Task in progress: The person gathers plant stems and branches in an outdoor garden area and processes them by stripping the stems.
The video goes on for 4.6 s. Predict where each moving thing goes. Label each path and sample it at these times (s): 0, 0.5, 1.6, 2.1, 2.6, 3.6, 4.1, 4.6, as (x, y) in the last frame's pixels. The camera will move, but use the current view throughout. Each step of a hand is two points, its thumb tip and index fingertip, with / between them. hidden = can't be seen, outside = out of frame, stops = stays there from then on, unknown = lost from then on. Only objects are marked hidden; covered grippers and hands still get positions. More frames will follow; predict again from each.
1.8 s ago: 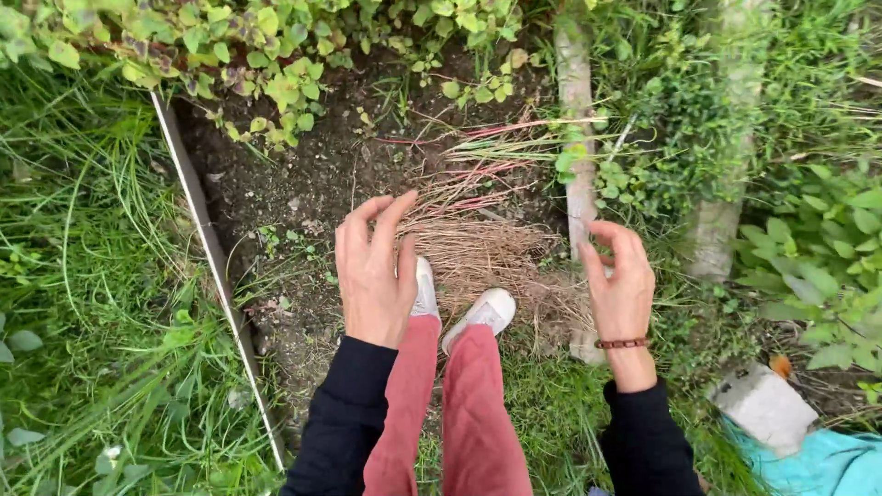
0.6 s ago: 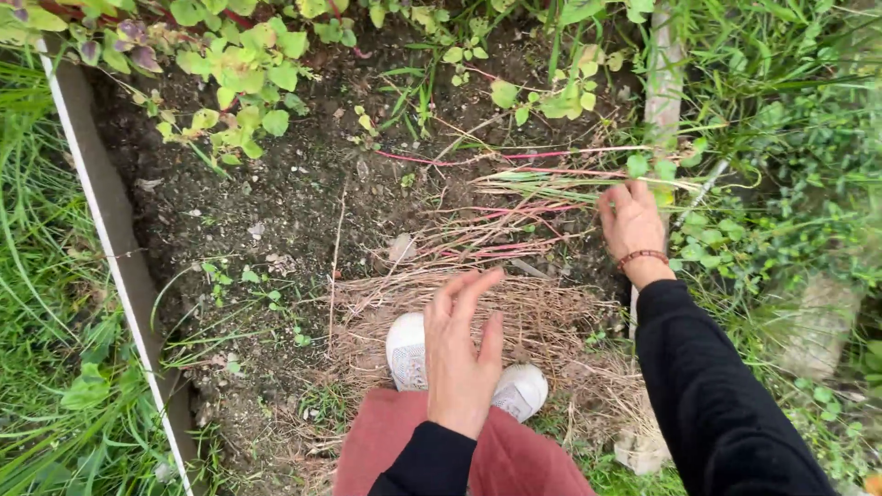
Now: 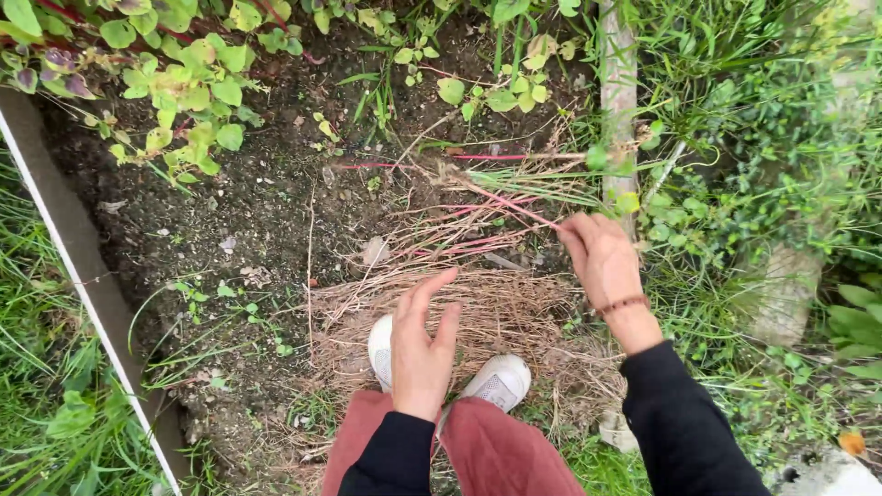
bunch of pink and tan rooted stems: (513, 205) (322, 282) (273, 291) (308, 286) (403, 356) hidden hidden hidden
single pink stem with roots: (503, 157) (503, 157) (513, 209) (488, 219) (652, 270) hidden hidden hidden
left hand: (457, 307)/(450, 274) (377, 285)/(398, 278) (325, 301)/(328, 280) (355, 302)/(363, 284) (450, 401)/(461, 379) unknown
right hand: (563, 231)/(570, 232) (525, 198)/(523, 189) (526, 248)/(529, 245) (515, 261)/(521, 255) (663, 384)/(681, 379) unknown

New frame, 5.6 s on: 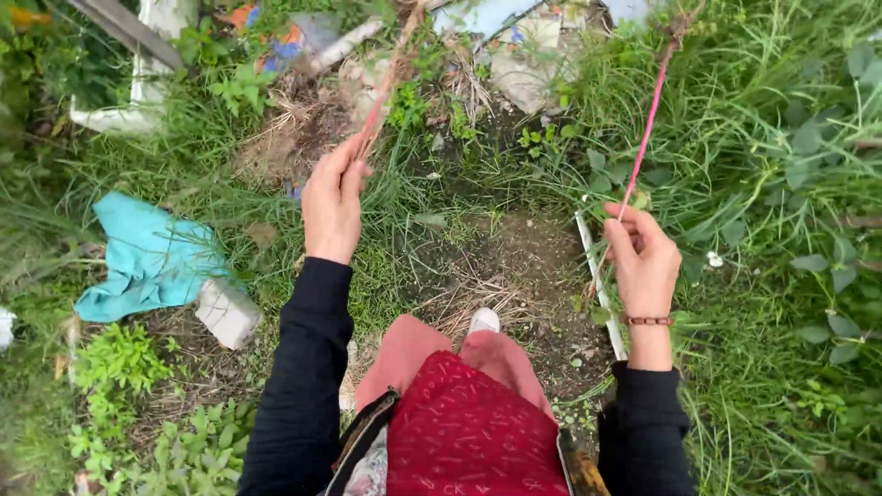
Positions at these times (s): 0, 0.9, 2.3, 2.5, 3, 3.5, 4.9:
bunch of pink and tan rooted stems: (375, 117) outside outside outside outside outside outside
single pink stem with roots: (638, 163) outside outside outside outside outside outside
left hand: (356, 165)/(357, 136) outside outside outside outside outside outside
right hand: (608, 224)/(608, 207) outside outside outside outside outside outside

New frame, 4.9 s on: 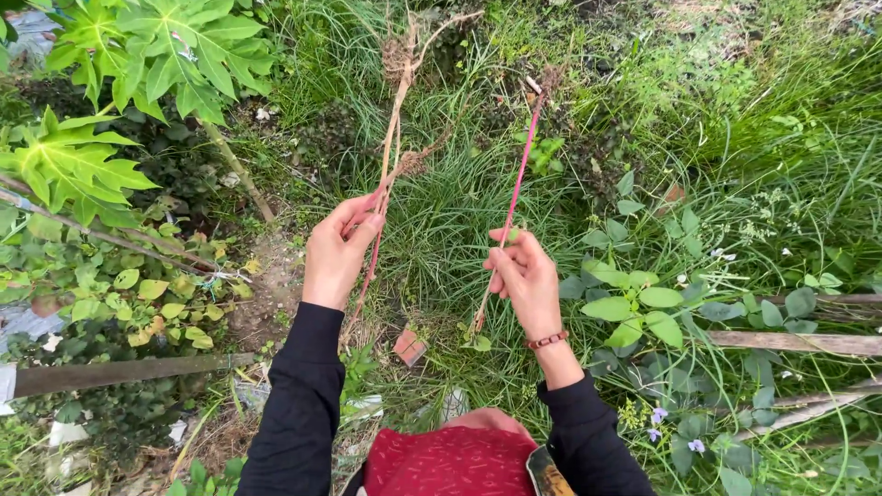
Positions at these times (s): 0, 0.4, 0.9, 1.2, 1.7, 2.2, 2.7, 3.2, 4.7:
bunch of pink and tan rooted stems: (383, 186) (374, 194) (362, 199) (377, 188) (374, 80) outside outside outside outside
single pink stem with roots: (515, 193) (517, 215) (534, 220) (546, 203) (524, 131) (452, 32) (445, 22) outside outside
left hand: (378, 219)/(374, 197) (368, 229)/(369, 211) (360, 229)/(359, 209) (376, 219)/(376, 201) (371, 108)/(373, 94) (335, 18)/(338, 11) outside outside outside
right hand: (496, 252)/(494, 235) (498, 261)/(497, 245) (513, 265)/(510, 250) (521, 254)/(518, 240) (498, 167)/(498, 157) (427, 59)/(432, 55) (418, 48)/(423, 45) (395, 12)/(397, 8) outside

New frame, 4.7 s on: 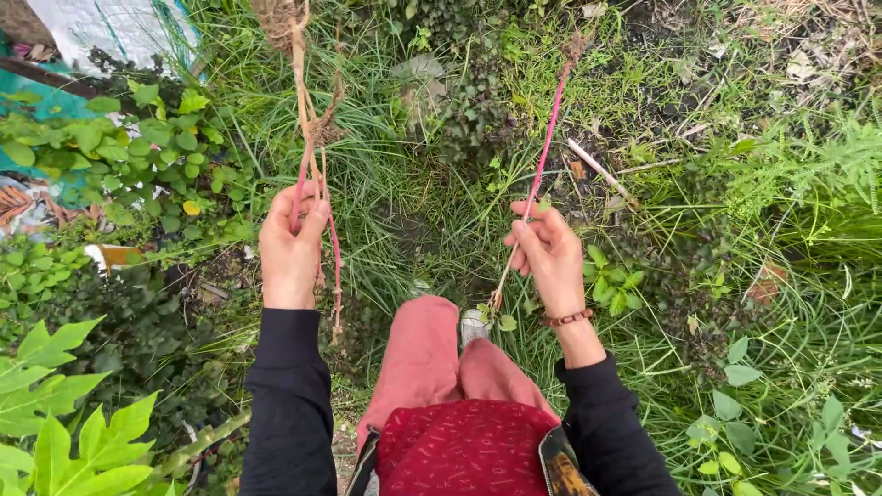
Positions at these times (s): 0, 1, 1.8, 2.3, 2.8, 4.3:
bunch of pink and tan rooted stems: (310, 168) (122, 4) outside outside outside outside
single pink stem with roots: (539, 176) outside outside outside outside outside
left hand: (324, 205)/(317, 185) (151, 48)/(138, 32) outside outside outside outside
right hand: (519, 225)/(516, 207) (356, 31)/(357, 20) outside outside outside outside

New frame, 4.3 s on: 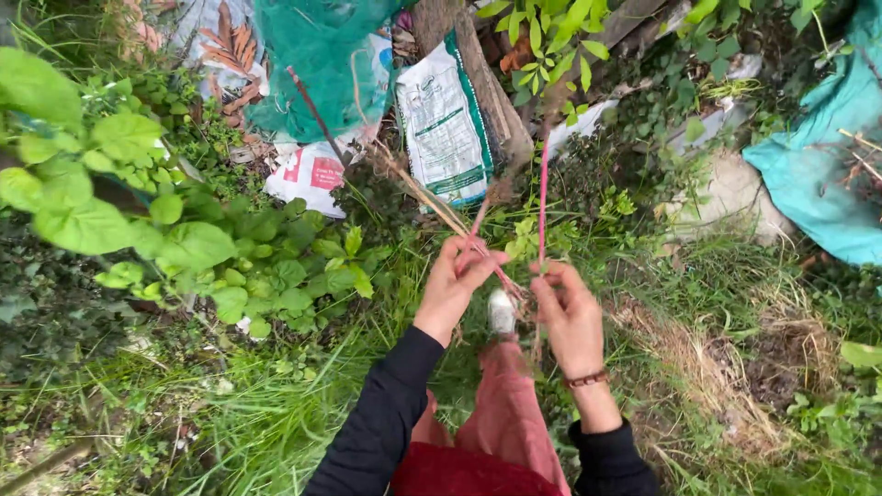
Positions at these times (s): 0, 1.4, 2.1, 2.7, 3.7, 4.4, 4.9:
bunch of pink and tan rooted stems: (462, 231) (474, 140) (459, 150) (477, 140) (525, 126) (510, 141) (496, 150)
single pink stem with roots: (542, 220) (481, 140) (466, 147) (487, 140) (533, 125) (519, 138) (504, 147)
branch with dry orange leaves: (521, 52) (512, 62) (547, 82) (573, 108) (566, 97) (577, 91) (577, 91)
left hand: (490, 261)/(482, 248) (490, 156)/(486, 151) (477, 167)/(473, 163) (494, 159)/(492, 155) (545, 140)/(539, 134) (531, 152)/(526, 149) (515, 167)/(513, 160)
right hand: (536, 284)/(535, 267) (503, 77)/(512, 57) (568, 84)/(563, 84) (578, 101)/(579, 105) (562, 86)/(557, 84) (579, 120)/(574, 124) (598, 144)/(590, 144)

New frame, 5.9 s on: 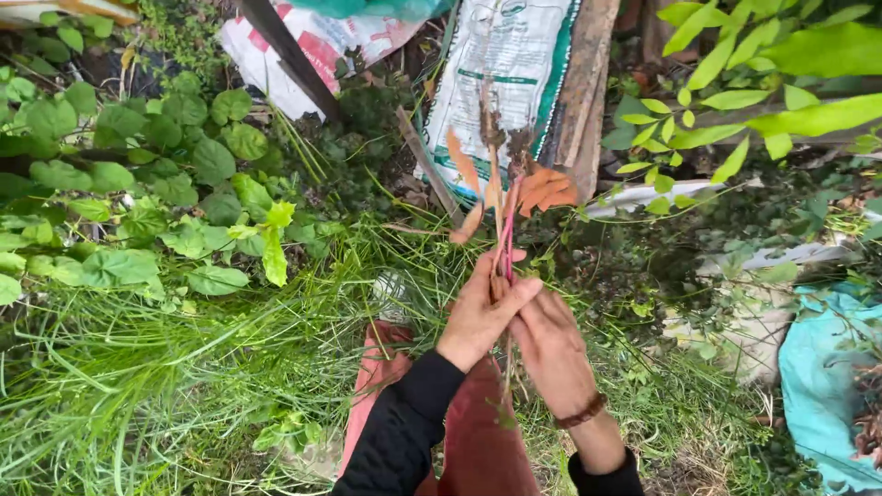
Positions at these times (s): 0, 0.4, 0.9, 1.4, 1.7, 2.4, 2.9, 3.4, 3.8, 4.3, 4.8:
bunch of pink and tan rooted stems: (499, 220) (463, 202) (492, 207) (505, 218) (503, 216) (484, 203) (505, 186) (521, 164) (501, 165) (503, 163) (473, 185)
single pink stem with roots: (511, 220) (474, 211) (503, 222) (520, 222) (521, 221) (497, 204) (519, 190) (537, 166) (515, 163) (518, 160) (486, 186)
branch with dry orange leaves: (507, 227) (479, 207) (473, 191) (486, 187) (478, 187) (470, 172) (495, 154) (511, 136) (487, 142) (492, 139) (465, 166)
left hand: (534, 285)/(521, 256) (477, 241)/(482, 221) (469, 235)/(476, 238) (489, 257)/(479, 243) (495, 250)/(483, 232) (486, 232)/(485, 209) (507, 215)/(505, 192) (529, 188)/(522, 168) (507, 185)/(505, 168) (509, 185)/(508, 170) (483, 210)/(486, 197)
right hand: (513, 321)/(510, 293) (524, 285)/(523, 265) (513, 215)/(484, 212) (498, 226)/(495, 213) (495, 220)/(497, 206) (502, 210)/(511, 193) (587, 195)/(611, 168) (606, 127)/(642, 90) (575, 133)/(598, 101) (578, 141)/(599, 114) (531, 259)/(546, 234)

